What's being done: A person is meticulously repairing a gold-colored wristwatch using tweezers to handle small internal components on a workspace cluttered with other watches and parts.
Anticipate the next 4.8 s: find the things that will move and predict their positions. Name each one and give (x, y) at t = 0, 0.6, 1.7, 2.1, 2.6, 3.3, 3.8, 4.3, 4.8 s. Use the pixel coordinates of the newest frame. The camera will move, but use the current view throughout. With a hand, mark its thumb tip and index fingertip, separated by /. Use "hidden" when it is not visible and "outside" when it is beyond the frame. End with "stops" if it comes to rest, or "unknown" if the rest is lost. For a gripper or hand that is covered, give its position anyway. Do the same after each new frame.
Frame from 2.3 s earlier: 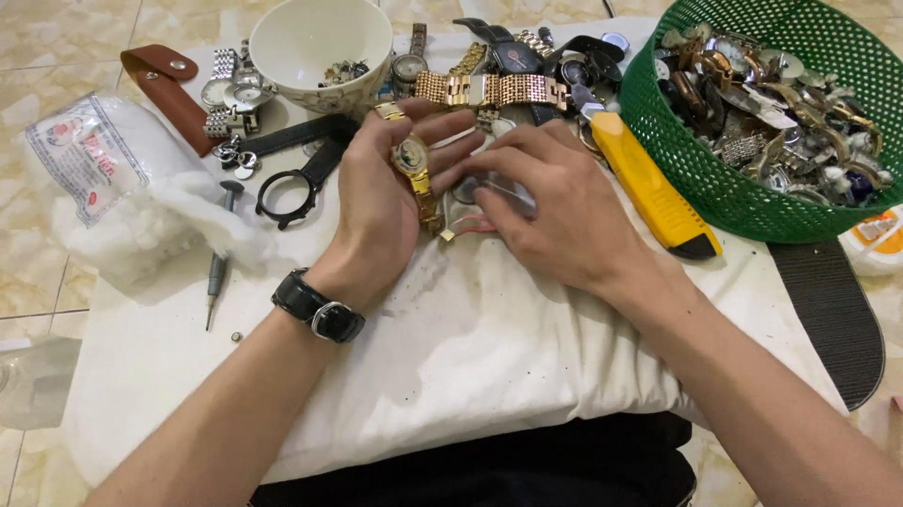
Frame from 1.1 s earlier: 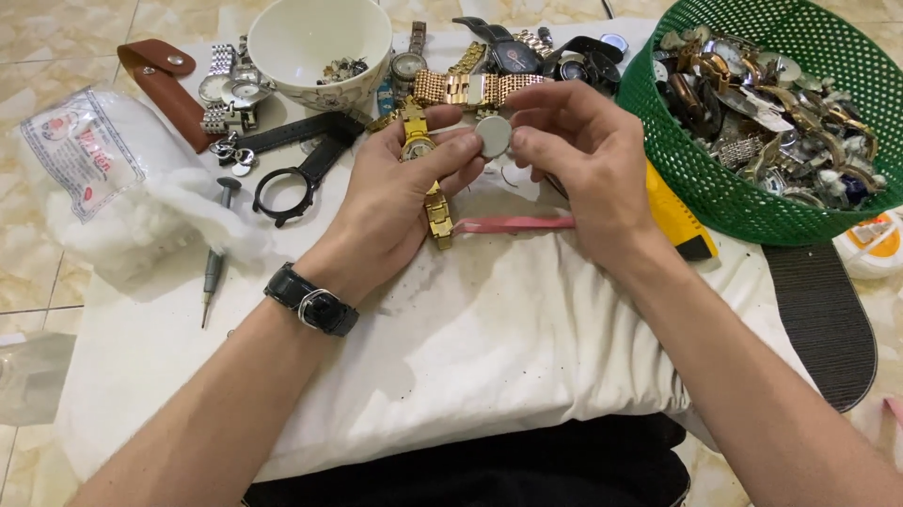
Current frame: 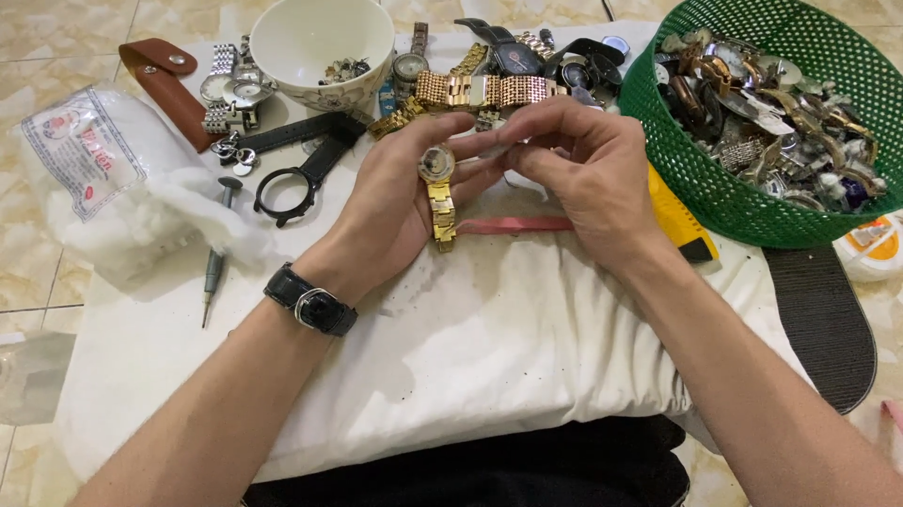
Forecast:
gold wristwatch with link bracelet: (436, 165) (458, 159) (484, 144) (484, 141) (481, 141) (484, 137) (482, 147) (486, 145) (489, 148)
round silver watch case back: (499, 144) (485, 145) (488, 141) (487, 139) (483, 138) (484, 134) (483, 146) stops
left hand: (450, 124)/(473, 120) (453, 147)/(464, 134) (487, 156)/(506, 132) (485, 163)/(489, 122) (487, 164)/(493, 123) (483, 151)/(495, 120) (477, 147)/(489, 113) (484, 149)/(489, 135) (488, 144)/(495, 145)
right hand: (512, 159)/(509, 140) (515, 158)/(494, 140) (507, 162)/(497, 126) (505, 154)/(496, 123) (504, 151)/(498, 123) (502, 144)/(505, 138) (497, 148)/(495, 145) (506, 156)/(511, 164) (506, 154)/(505, 178)

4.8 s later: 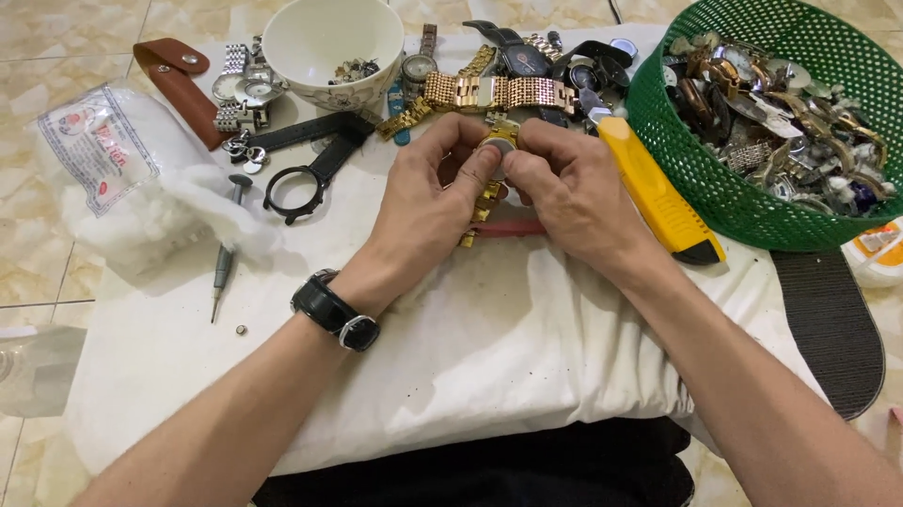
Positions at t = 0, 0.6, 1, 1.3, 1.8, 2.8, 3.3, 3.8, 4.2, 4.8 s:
gold wristwatch with link bracelet: (497, 149) (501, 146) (504, 142) (503, 136) (497, 133) (453, 174) (460, 196) (475, 191) (477, 202) (477, 202)
round silver watch case back: (497, 149) (500, 147) (502, 144) (504, 135) (497, 130) hidden hidden hidden hidden hidden
pink tweezers: (514, 228) (514, 228) (514, 228) (514, 228) (514, 228) (514, 228) (514, 228) (534, 223) stops
steel tweezers: hidden hidden hidden hidden hidden hidden (547, 156) (572, 107) (569, 136) (552, 155)
left hand: (495, 145)/(503, 147) (487, 143)/(503, 129) (497, 146)/(512, 134) (488, 132)/(499, 129) (466, 109)/(496, 119) (418, 145)/(403, 131) (459, 196)/(439, 173) (503, 200)/(490, 184) (509, 142)/(518, 134) (488, 154)/(498, 141)
right hand: (514, 156)/(512, 179) (509, 152)/(515, 172) (516, 154)/(519, 171) (506, 157)/(513, 169) (511, 141)/(507, 157) (546, 180)/(532, 169) (547, 164)/(548, 153) (590, 131)/(598, 131) (573, 151)/(579, 134) (559, 167)/(554, 160)

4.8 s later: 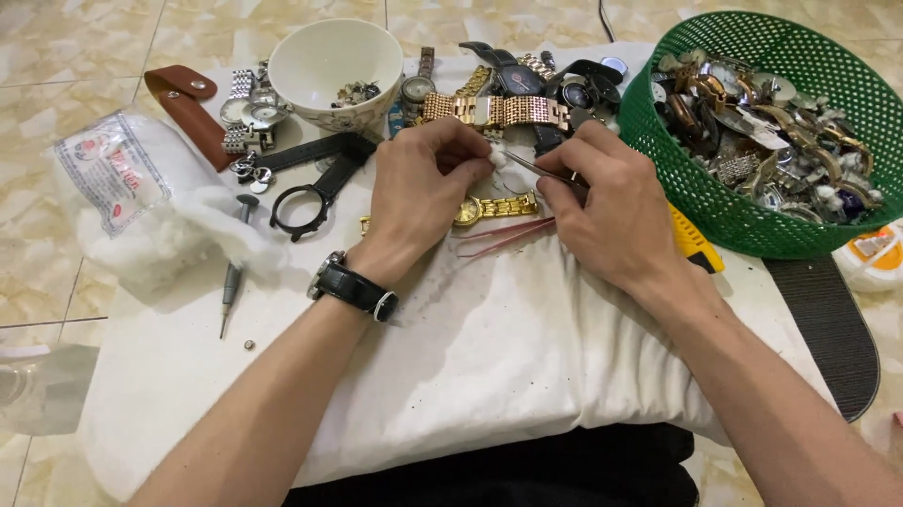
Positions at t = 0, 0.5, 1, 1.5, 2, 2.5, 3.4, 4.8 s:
steel tweezers: (542, 170) (547, 167) (547, 165) (589, 116) (659, 95) (615, 116) (570, 143) (550, 160)
small white cotton tuft: (498, 156) (495, 150) (496, 151) (534, 115) (612, 60) (593, 89) (544, 99) (526, 127)
left hand: (481, 170)/(490, 157) (481, 168)/(483, 157) (484, 169)/(484, 158) (478, 175)/(484, 166) (484, 164)/(487, 149) (589, 79)/(558, 85) (552, 129)/(538, 91) (507, 140)/(526, 155)
right hand: (548, 182)/(544, 175) (547, 174)/(545, 165) (549, 173)/(547, 164) (600, 137)/(597, 131) (653, 118)/(657, 108) (613, 139)/(620, 126) (578, 165)/(577, 149) (560, 177)/(546, 167)

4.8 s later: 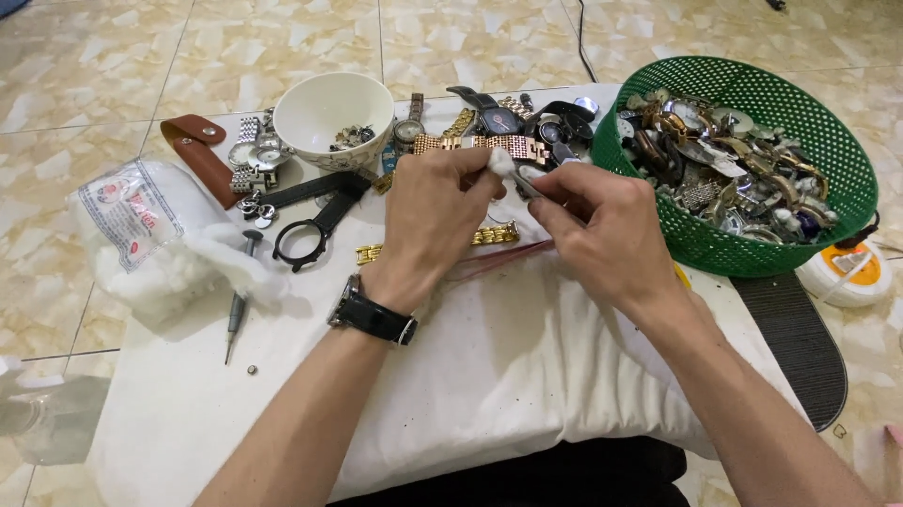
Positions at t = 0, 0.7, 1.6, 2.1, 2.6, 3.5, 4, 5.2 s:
steel tweezers: (529, 187) (595, 152) (569, 174) (556, 186) (534, 195) (545, 166) (520, 167) (473, 170)
small white cotton tuft: (501, 162) (587, 115) (750, 190) (725, 207) stops
left hand: (489, 170)/(506, 183) (511, 180)/(531, 165) (693, 192)/(692, 140) (541, 148)/(543, 130) (495, 160)/(492, 144) (491, 165)/(481, 146) (435, 131)/(441, 116) (415, 155)/(422, 149)
right hand: (539, 202)/(526, 194) (605, 174)/(597, 164) (583, 210)/(574, 215) (554, 200)/(557, 197) (537, 194)/(530, 200) (548, 174)/(536, 168) (526, 169)/(515, 170) (474, 180)/(473, 171)

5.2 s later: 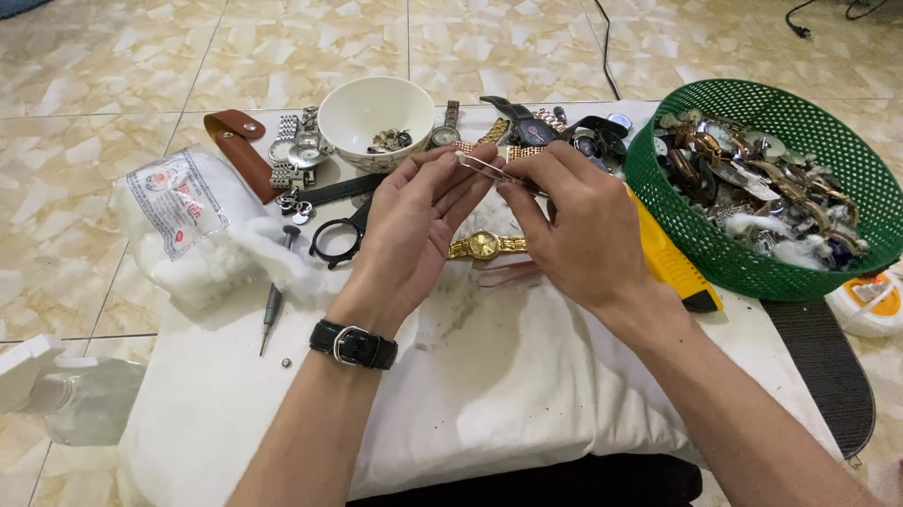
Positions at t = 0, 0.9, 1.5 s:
left hand: (445, 156)/(451, 150) (460, 157)/(459, 133) (434, 154)/(448, 145)

